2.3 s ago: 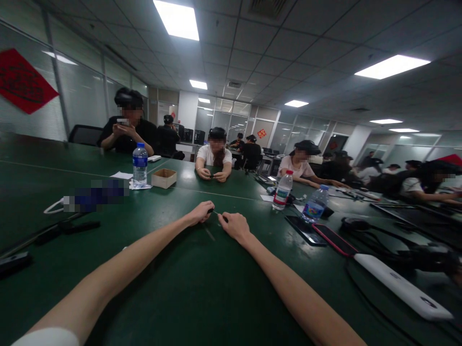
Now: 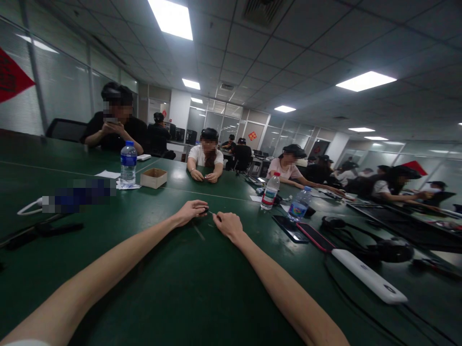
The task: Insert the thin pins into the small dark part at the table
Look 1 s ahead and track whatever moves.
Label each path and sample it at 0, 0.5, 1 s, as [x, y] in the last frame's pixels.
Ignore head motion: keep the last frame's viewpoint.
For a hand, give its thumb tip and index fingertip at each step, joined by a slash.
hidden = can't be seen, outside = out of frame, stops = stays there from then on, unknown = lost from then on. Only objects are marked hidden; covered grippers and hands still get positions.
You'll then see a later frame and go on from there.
right hand: [213, 215]/[219, 220] [267, 213]/[277, 213] [283, 228]/[293, 231]

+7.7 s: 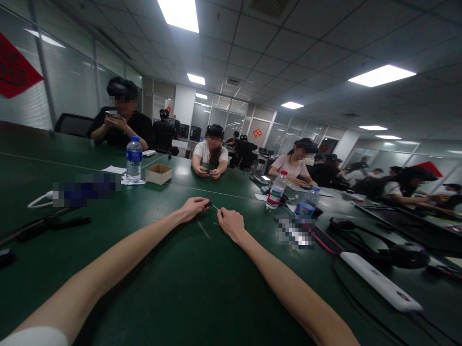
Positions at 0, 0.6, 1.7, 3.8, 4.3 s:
left hand: [209, 201]/[210, 201] [211, 203]/[210, 204] [211, 207]/[211, 203] [210, 201]/[205, 212] [209, 201]/[206, 212]

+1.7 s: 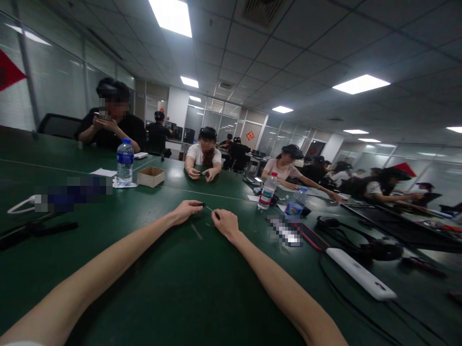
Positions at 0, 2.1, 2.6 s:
left hand: [204, 208]/[204, 204] [203, 202]/[198, 213] [202, 202]/[199, 213]

